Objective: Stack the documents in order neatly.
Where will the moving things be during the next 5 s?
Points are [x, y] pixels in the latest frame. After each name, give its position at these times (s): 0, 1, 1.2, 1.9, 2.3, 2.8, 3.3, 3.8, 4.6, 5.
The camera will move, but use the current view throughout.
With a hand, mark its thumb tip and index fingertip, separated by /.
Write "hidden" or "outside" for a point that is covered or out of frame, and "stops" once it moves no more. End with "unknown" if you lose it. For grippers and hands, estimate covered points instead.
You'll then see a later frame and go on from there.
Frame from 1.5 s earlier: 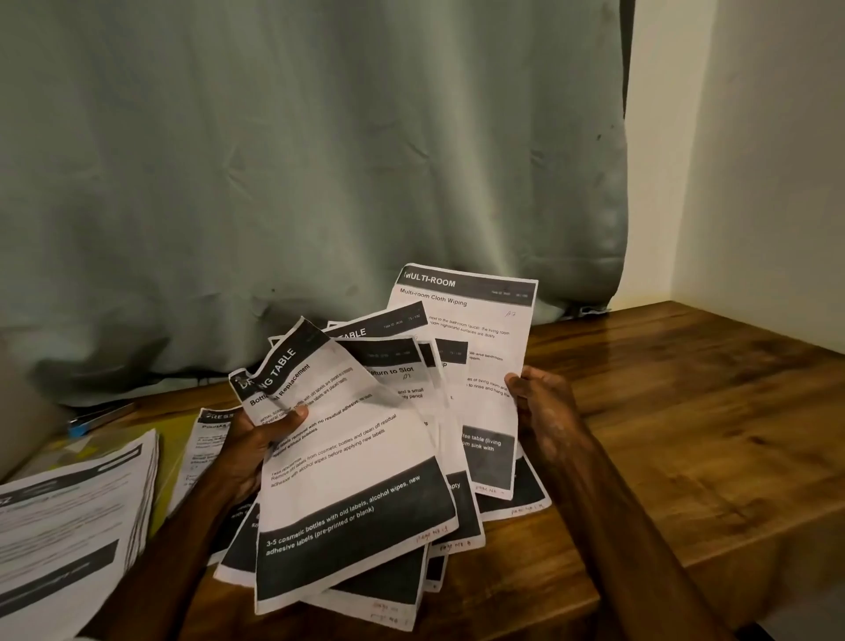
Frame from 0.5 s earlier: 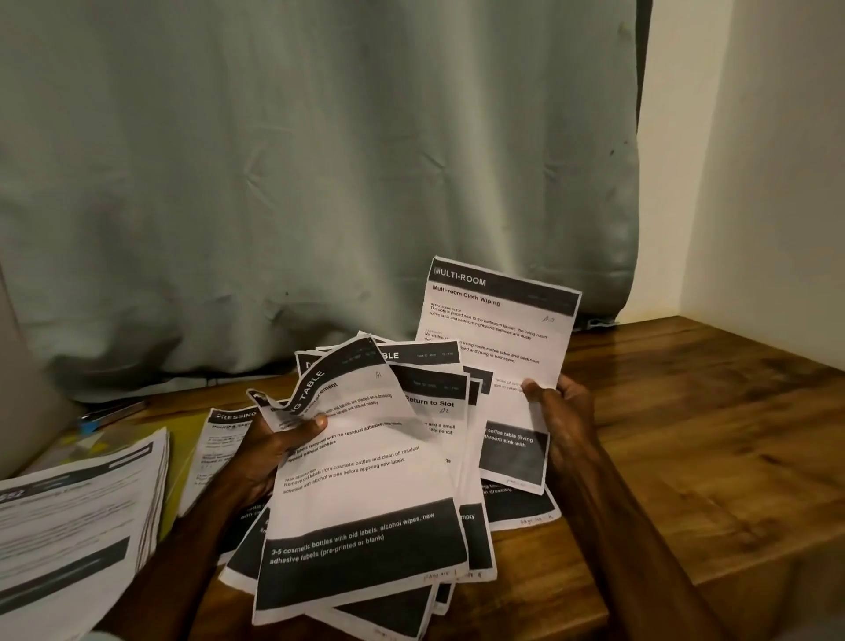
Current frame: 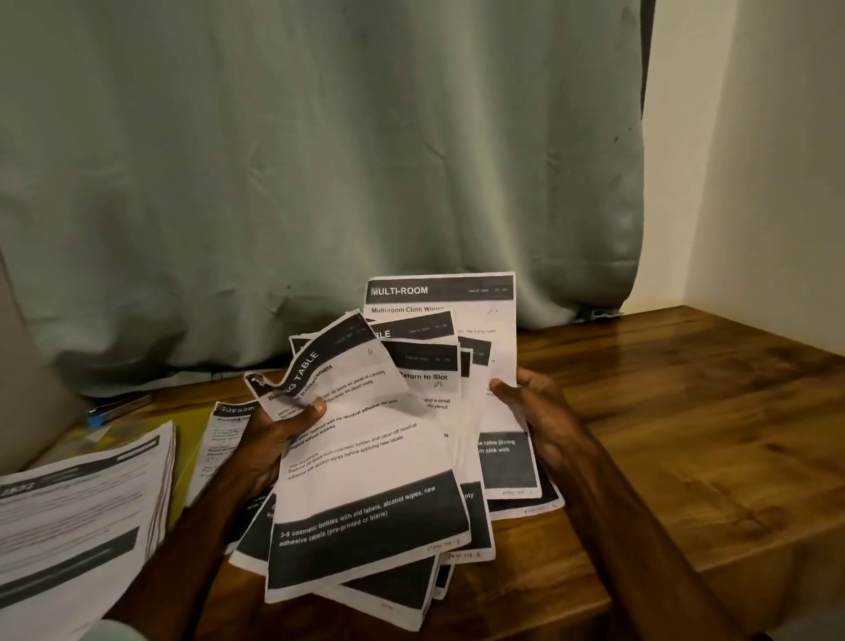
stack of printed documents: [370, 456] [337, 440] [344, 445] [349, 474] [349, 472] [347, 464] [358, 445] [398, 408] [443, 390] [442, 395]
Dressing Table jewelry sheet: [541, 492] [477, 444] [478, 443] [524, 298] [517, 219] [406, 360] hidden hidden hidden hidden
left hand: [326, 410]/[321, 391] [291, 394]/[288, 377] [298, 399]/[300, 381] [304, 413]/[311, 395] [311, 417]/[313, 400] [308, 405]/[312, 387] [321, 398]/[313, 382] [344, 352]/[329, 335] [390, 281]/[360, 267] [399, 308]/[378, 302]
right hand: [490, 383]/[486, 372] [494, 414]/[518, 421] [492, 425]/[511, 420] [548, 323]/[560, 313] [543, 263]/[563, 251] [466, 363]/[469, 335] [447, 410]/[450, 391] [451, 384]/[452, 361] [486, 324]/[503, 302] [493, 329]/[502, 312]

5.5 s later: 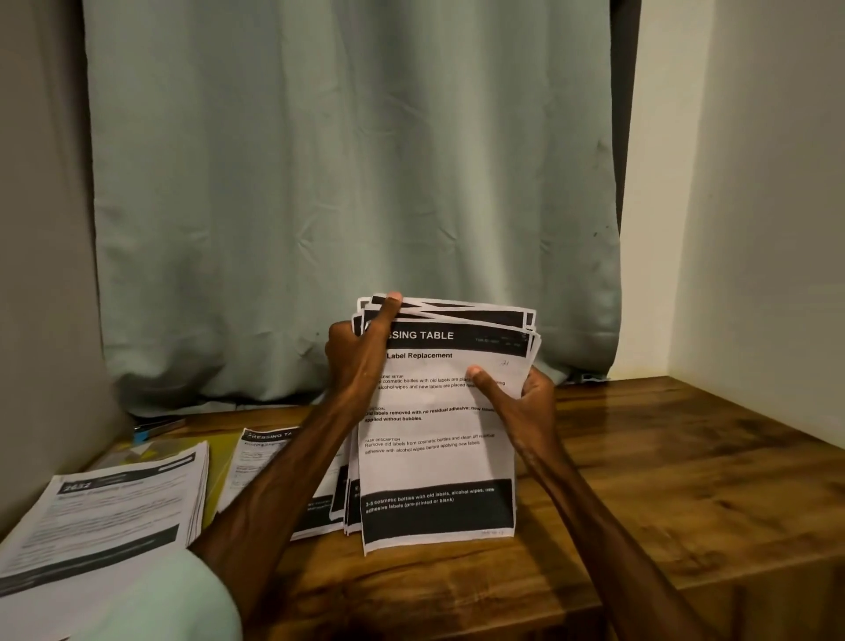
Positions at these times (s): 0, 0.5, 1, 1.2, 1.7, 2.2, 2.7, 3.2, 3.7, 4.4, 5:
stack of printed documents: [440, 428] [435, 430] [435, 431] [423, 434] [412, 373] [398, 438] [402, 441] [398, 442] [378, 428] [397, 469] [406, 471]
left hand: [396, 291]/[392, 322] [377, 302]/[384, 319] [402, 399]/[389, 387] [390, 411]/[384, 403] [374, 374]/[367, 370] [348, 407]/[348, 409] [345, 398]/[353, 403] [360, 405]/[358, 403] [331, 425]/[313, 429] [321, 441]/[315, 432] [329, 478]/[308, 467]
right hand: [475, 374]/[489, 360] [472, 373]/[491, 358] [477, 368]/[486, 358] [463, 392]/[477, 373] [445, 394]/[460, 369] [452, 409]/[456, 398] [475, 398]/[451, 403] [434, 417]/[444, 399] [434, 458]/[453, 431] [474, 453]/[483, 436] [477, 486]/[507, 467]

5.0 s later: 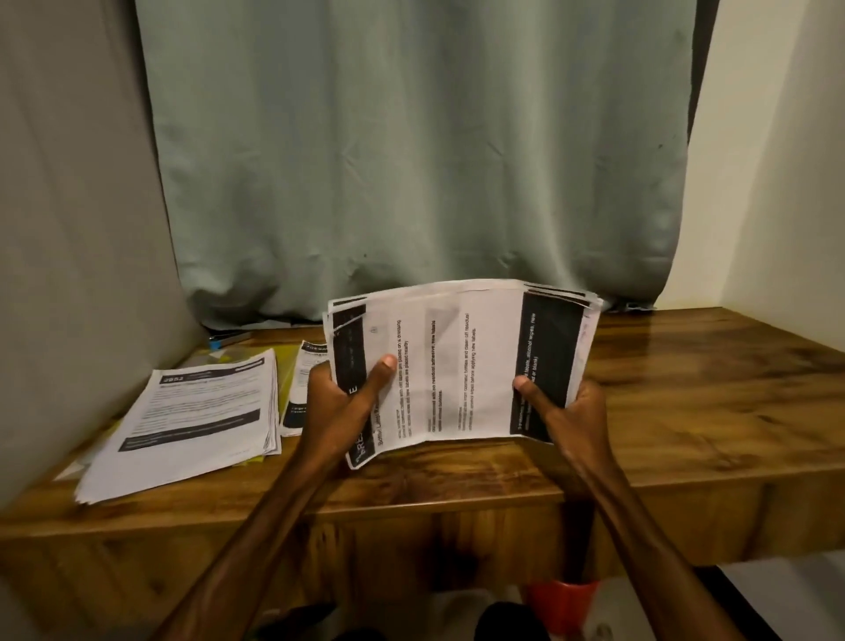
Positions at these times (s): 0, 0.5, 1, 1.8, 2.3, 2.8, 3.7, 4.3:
stack of printed documents: [457, 366] [454, 385] [452, 380] [455, 379] [449, 369] [460, 360] [465, 356] [456, 365]
left hand: [390, 365]/[371, 357] [388, 381]/[377, 370] [368, 293]/[370, 320] [402, 329]/[379, 299] [382, 308]/[369, 316] [402, 405]/[395, 392] [444, 415]/[442, 411] [413, 397]/[322, 344]
right hand: [522, 383]/[550, 369] [519, 366]/[530, 350] [519, 337]/[532, 326] [520, 298]/[524, 291] [508, 365]/[523, 353] [511, 363]/[525, 358] [504, 406]/[518, 392] [497, 407]/[506, 388]

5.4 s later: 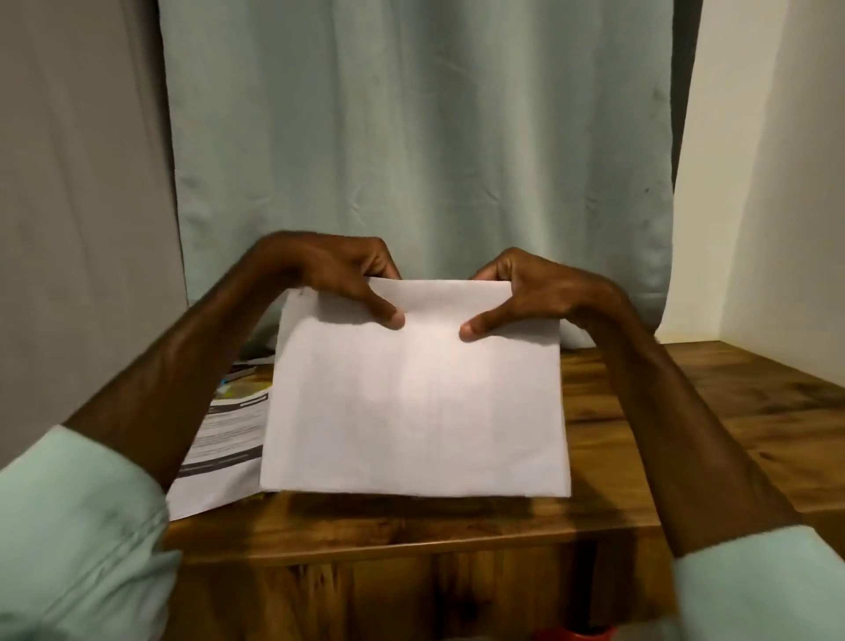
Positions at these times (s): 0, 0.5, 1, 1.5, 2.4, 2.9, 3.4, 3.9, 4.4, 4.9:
stack of printed documents: [419, 389] [433, 494] [437, 504] [439, 512] [430, 312] [434, 430] [432, 432] [445, 414] [443, 406] [446, 405]
left hand: [398, 325]/[386, 327] [404, 437]/[405, 436] [372, 444]/[373, 433] [346, 481]/[362, 448] [363, 310]/[371, 295] [359, 429]/[328, 402] [377, 431]/[383, 430] [373, 393]/[377, 394] [368, 383]/[365, 383] [377, 347]/[369, 360]
right hand: [463, 331]/[470, 319] [461, 440]/[467, 439] [475, 438]/[471, 433] [488, 459]/[481, 447] [494, 320]/[478, 299] [509, 456]/[480, 432] [507, 473]/[483, 441] [518, 418]/[555, 382] [521, 401]/[528, 389] [520, 373]/[533, 358]

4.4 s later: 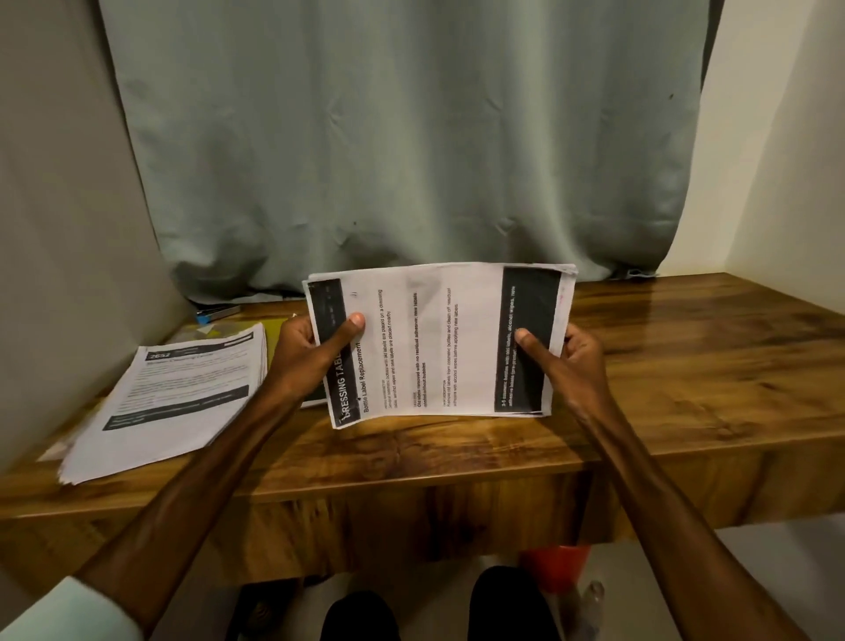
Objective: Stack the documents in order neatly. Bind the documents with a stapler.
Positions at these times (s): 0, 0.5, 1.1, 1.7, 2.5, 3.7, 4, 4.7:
stack of printed documents: [438, 341] [442, 339] [443, 344] [436, 399] [421, 383] [455, 316] [459, 316] [495, 350]
left hand: [356, 318]/[353, 317] [364, 276]/[356, 292] [358, 257]/[358, 281] [367, 322]/[351, 338] [367, 277]/[364, 308] [411, 306]/[415, 311] [413, 310]/[415, 312] [387, 312]/[387, 310]
right hand: [523, 334]/[531, 322] [523, 304]/[538, 288] [525, 271]/[532, 263] [500, 313]/[493, 330] [499, 341]/[491, 326] [489, 344]/[497, 334] [494, 352]/[500, 343] [467, 271]/[465, 267]

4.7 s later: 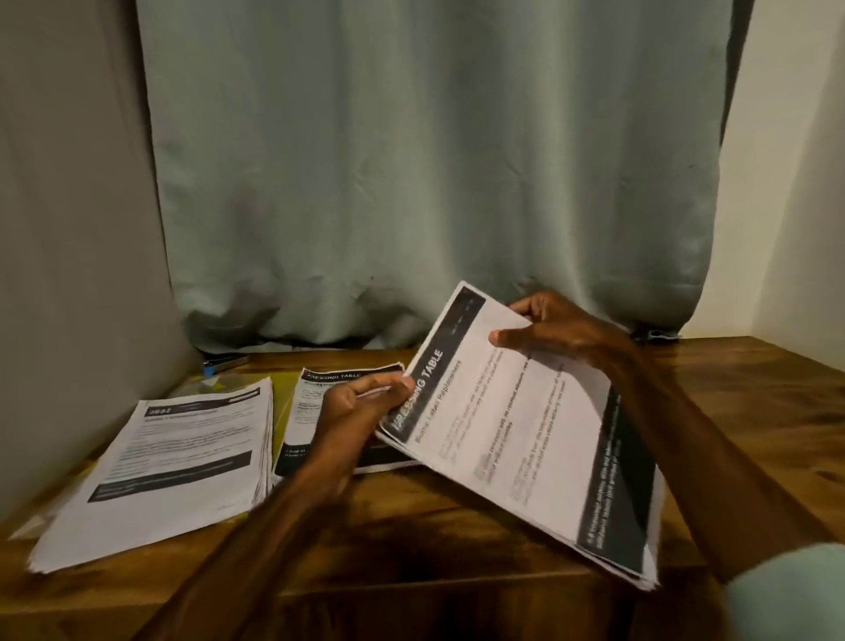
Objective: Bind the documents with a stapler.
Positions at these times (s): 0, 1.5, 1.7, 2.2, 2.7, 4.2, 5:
stack of printed documents: [526, 430] [493, 500] stops
left hand: [409, 383]/[407, 379] [412, 395]/[415, 392] [413, 392]/[415, 387] [414, 395]/[412, 392] [423, 402]/[409, 391] [416, 392]/[419, 384] [419, 405]/[420, 398]
right hand: [494, 339]/[491, 334] [429, 399]/[423, 398] [430, 398]/[423, 395] [427, 399]/[423, 397] [431, 414]/[427, 408] [429, 412]/[426, 405] [432, 406]/[429, 401]

